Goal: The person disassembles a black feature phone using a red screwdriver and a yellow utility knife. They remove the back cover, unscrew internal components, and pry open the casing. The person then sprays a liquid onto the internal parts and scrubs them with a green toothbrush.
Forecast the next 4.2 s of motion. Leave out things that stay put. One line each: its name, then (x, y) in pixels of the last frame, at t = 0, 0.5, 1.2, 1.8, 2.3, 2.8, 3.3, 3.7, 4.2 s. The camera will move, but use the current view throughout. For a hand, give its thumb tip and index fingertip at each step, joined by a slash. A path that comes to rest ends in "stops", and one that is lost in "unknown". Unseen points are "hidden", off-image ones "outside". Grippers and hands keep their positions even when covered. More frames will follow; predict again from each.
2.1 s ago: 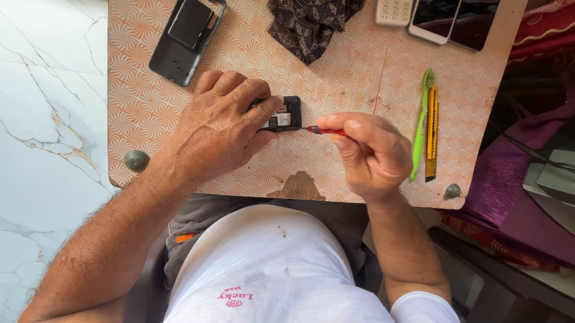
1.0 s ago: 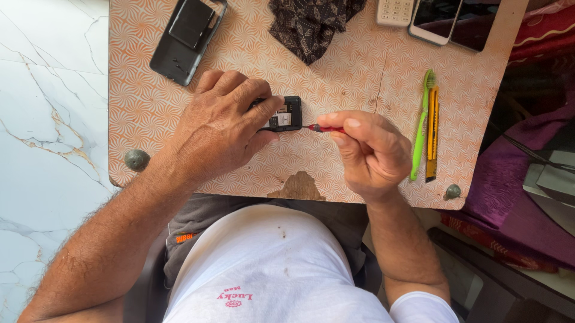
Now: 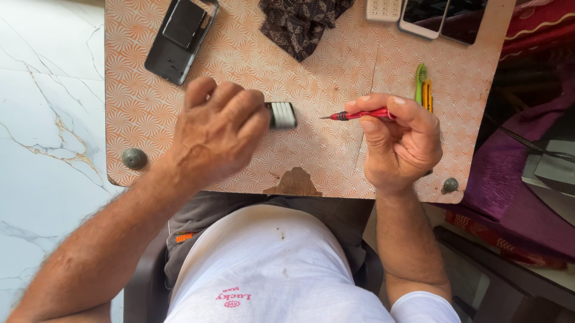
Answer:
black feature phone: (259, 117) (255, 115) (239, 110) (247, 105) (283, 119) (276, 108) (297, 103) (303, 118) (304, 119)
red screwdriver: (361, 115) (383, 104) (367, 102) (375, 105) (350, 115) (365, 103) (403, 113) stops
left hand: (265, 122)/(266, 115) (263, 140)/(256, 113) (254, 139)/(242, 92) (252, 140)/(241, 98) (269, 111)/(280, 97) (262, 117)/(261, 78) (281, 122)/(278, 52) (292, 120)/(274, 83) (293, 126)/(282, 103)
right hand: (368, 121)/(392, 103) (381, 105)/(405, 86) (355, 107)/(367, 89) (363, 111)/(374, 94) (323, 119)/(323, 87) (350, 106)/(363, 93) (300, 144)/(314, 95) (314, 152)/(305, 93) (317, 156)/(308, 100)

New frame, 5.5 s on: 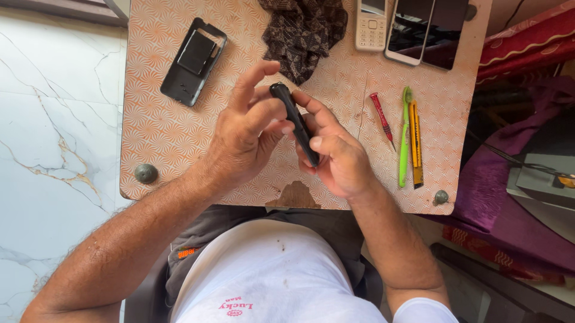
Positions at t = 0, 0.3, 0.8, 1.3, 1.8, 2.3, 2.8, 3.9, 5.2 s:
black feature phone: (296, 125) (299, 125) (300, 126) (302, 129) (301, 132) (297, 131) (296, 127) (303, 136) (280, 133)
left hand: (296, 122)/(285, 115) (304, 138)/(295, 115) (304, 146)/(302, 123) (299, 143)/(294, 124) (290, 139)/(291, 128) (297, 146)/(302, 139) (302, 162)/(313, 148) (299, 159)/(299, 109) (267, 157)/(269, 110)
right hand: (319, 142)/(294, 96) (324, 141)/(293, 97) (324, 141)/(295, 99) (322, 148)/(292, 106) (319, 151)/(295, 109) (314, 140)/(291, 105) (318, 135)/(294, 101) (325, 164)/(313, 111) (329, 160)/(331, 156)

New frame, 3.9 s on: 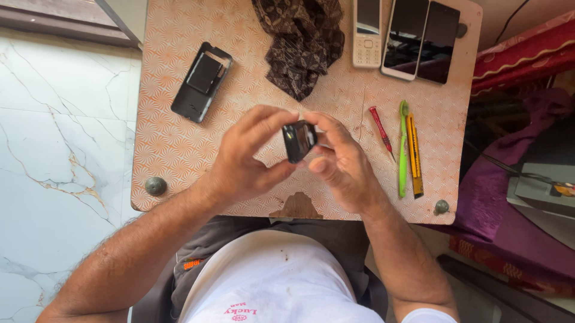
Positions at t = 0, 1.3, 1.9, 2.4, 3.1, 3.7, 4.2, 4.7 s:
black feature phone: (299, 141) (278, 138) (305, 155) (300, 129) (320, 140) stops
left hand: (296, 163)/(294, 115) (266, 161)/(267, 117) (288, 173)/(296, 137) (297, 149)/(291, 110) (314, 158)/(320, 114) (317, 163)/(323, 126) (313, 164)/(323, 130) (301, 155)/(303, 131)
right hand: (320, 166)/(309, 117) (326, 164)/(328, 160) (229, 85)/(228, 83) (318, 171)/(313, 111) (323, 165)/(316, 109) (316, 169)/(322, 108) (316, 172)/(324, 109) (310, 181)/(320, 115)

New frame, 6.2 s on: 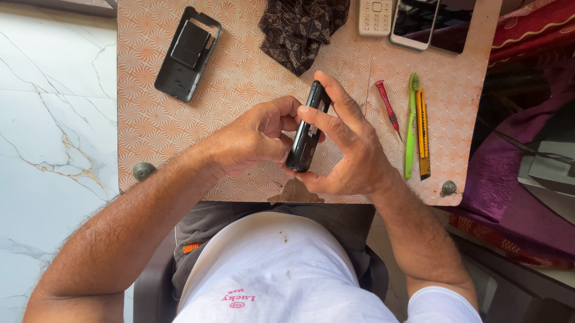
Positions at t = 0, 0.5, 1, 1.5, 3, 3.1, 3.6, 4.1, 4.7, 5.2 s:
black feature phone: (308, 127) (308, 128) (309, 129) (334, 139) (324, 164) (323, 167) (322, 180) (331, 156) (324, 152) (344, 155)
left hand: (286, 154)/(314, 120) (280, 155)/(314, 121) (286, 161)/(314, 124) (292, 156)/(288, 145) (323, 198)/(321, 180) (325, 201)/(320, 184) (317, 203)/(309, 165) (312, 177)/(313, 165) (304, 156)/(334, 146) (316, 132)/(338, 156)
right hand: (298, 169)/(302, 115) (294, 171)/(301, 118) (295, 173)/(303, 118) (315, 184)/(332, 126) (332, 212)/(324, 127) (332, 216)/(324, 126) (339, 232)/(323, 128) (334, 215)/(337, 119) (309, 199)/(348, 123) (357, 178)/(384, 144)

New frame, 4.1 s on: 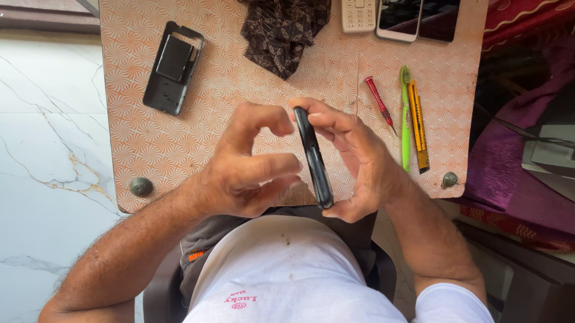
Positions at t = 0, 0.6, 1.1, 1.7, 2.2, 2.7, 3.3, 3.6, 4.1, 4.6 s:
black feature phone: (314, 157) (305, 154) (328, 155) (292, 145) stops
red screwdriver: (381, 105) (381, 105) (381, 105) (378, 100) (351, 107) (335, 113) (323, 129) (316, 123) (317, 122) (312, 122)
left hand: (296, 179)/(294, 168) (283, 160)/(317, 146) (298, 134)/(325, 155) (289, 166)/(286, 127) (286, 165)/(286, 123) (281, 164)/(280, 124) stops
right hand: (322, 215)/(314, 120) (296, 201)/(323, 124) (342, 177)/(365, 141) (371, 110)/(377, 100) (349, 116)/(373, 88) (331, 125)/(367, 104) (318, 138)/(337, 139) (320, 149)/(335, 129) (320, 146)/(336, 127) (315, 138)/(325, 127)

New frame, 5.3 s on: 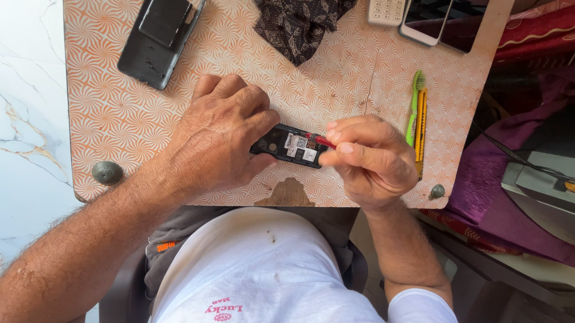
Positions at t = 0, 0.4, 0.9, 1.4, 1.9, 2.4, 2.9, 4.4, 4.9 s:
right hand: (317, 161)/(341, 148) (328, 152)/(337, 147) (323, 166)/(340, 147) (321, 162)/(342, 145) (324, 164)/(339, 154) (328, 148)/(334, 140) (326, 154)/(334, 147) (324, 148)/(340, 142) (322, 154)/(337, 138)

